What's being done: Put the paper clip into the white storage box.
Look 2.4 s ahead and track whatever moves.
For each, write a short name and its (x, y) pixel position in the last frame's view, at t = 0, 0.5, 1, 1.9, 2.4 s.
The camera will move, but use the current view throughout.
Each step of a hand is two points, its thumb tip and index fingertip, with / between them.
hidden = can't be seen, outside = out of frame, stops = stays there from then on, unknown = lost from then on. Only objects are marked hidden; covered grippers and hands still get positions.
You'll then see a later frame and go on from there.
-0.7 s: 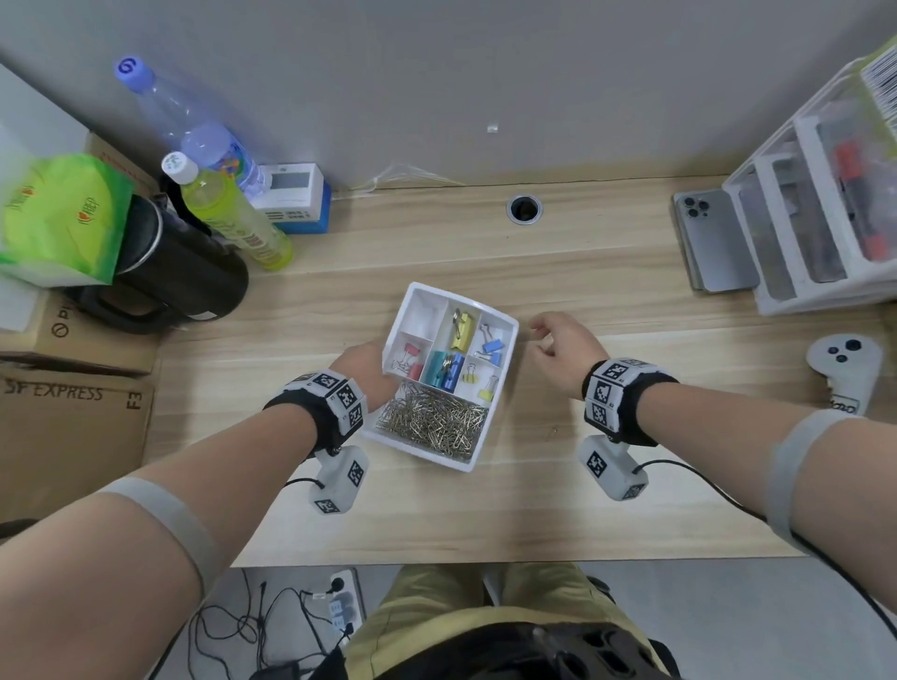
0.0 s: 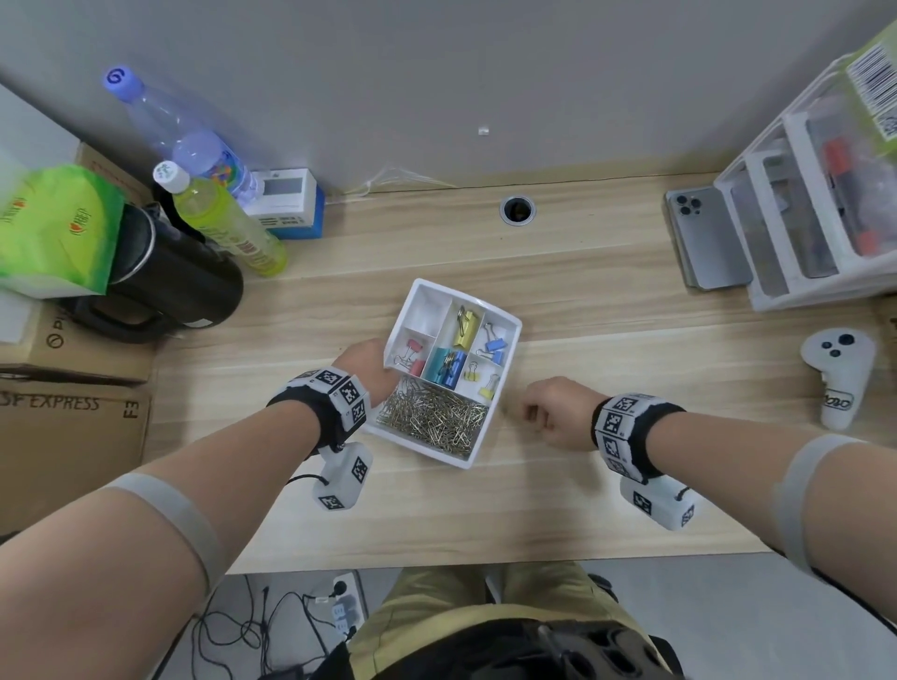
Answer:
white storage box with clips: (446, 372) (446, 370) (449, 373) (443, 267) (432, 226)
left hand: (396, 362)/(399, 367) (398, 363)/(405, 361) (395, 382)/(376, 385) (379, 307)/(373, 321) (367, 262)/(358, 271)
right hand: (549, 425)/(525, 422) (489, 358)/(480, 348) (523, 321)/(523, 326) (518, 286)/(529, 301) (503, 254)/(513, 264)

